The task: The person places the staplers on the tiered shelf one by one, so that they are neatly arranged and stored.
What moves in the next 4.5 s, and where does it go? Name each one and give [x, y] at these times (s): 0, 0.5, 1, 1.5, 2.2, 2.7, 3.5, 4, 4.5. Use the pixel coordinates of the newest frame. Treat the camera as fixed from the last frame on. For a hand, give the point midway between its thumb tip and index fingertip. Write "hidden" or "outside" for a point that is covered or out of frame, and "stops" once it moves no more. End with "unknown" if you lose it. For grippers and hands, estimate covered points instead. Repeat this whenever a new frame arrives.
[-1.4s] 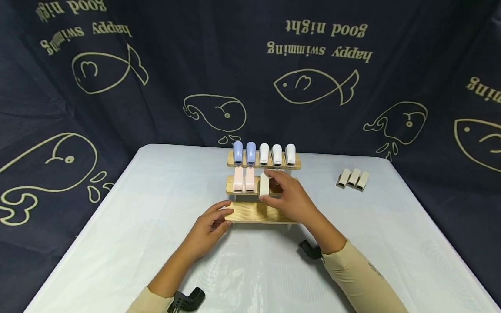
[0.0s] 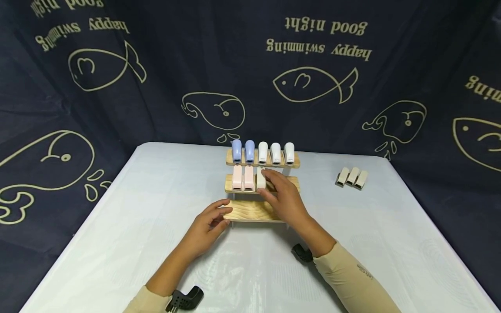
right hand: [260, 182] [262, 181] [284, 173] [335, 173] [366, 171] [366, 175] [365, 179] [368, 176] [368, 172]

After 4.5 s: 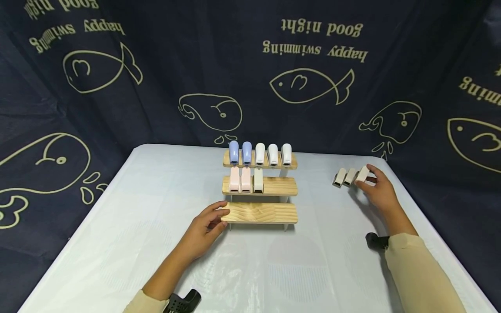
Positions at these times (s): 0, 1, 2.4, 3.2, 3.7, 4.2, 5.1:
cream mini stapler: [362, 176] [335, 176] [280, 187] [272, 185] [271, 181] stops
right hand: [365, 173] [337, 176] [280, 188] [271, 188] [270, 185] stops

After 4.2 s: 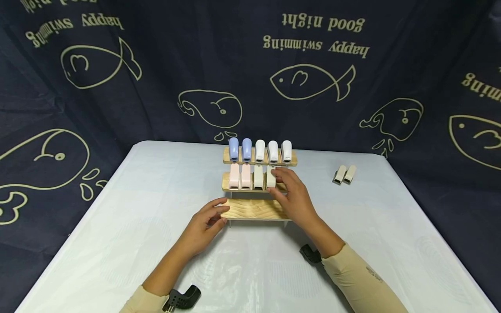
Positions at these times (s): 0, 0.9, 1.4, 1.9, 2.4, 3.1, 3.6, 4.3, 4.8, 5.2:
right hand: [270, 181] [269, 182] [269, 183] [281, 185] [328, 172] [357, 167] [353, 171] [353, 171] [357, 169] [351, 169]

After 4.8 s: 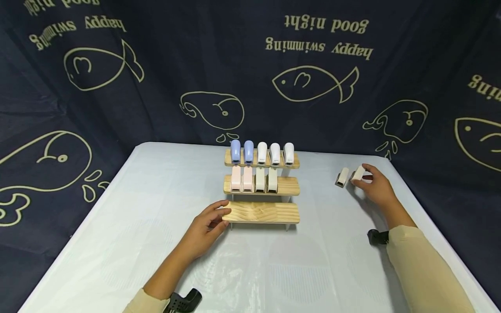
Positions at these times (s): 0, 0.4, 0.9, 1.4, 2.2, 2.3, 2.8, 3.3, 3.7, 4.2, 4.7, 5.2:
cream mini stapler: [358, 174] [352, 175] [332, 176] [310, 182] [288, 185] [287, 185] [284, 182] stops
right hand: [360, 172] [354, 172] [333, 175] [311, 181] [288, 186] [287, 186] [284, 186] [284, 184] [284, 183] [287, 184] [320, 174] [346, 170]

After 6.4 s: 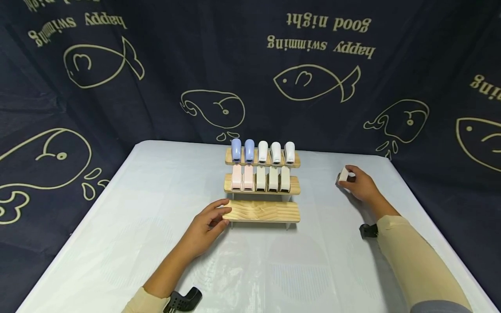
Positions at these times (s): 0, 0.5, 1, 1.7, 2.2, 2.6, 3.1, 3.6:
cream mini stapler: [343, 176] [338, 171] [328, 170] [303, 180] [297, 180] stops
right hand: [345, 174] [341, 170] [329, 169] [303, 180] [297, 182] stops

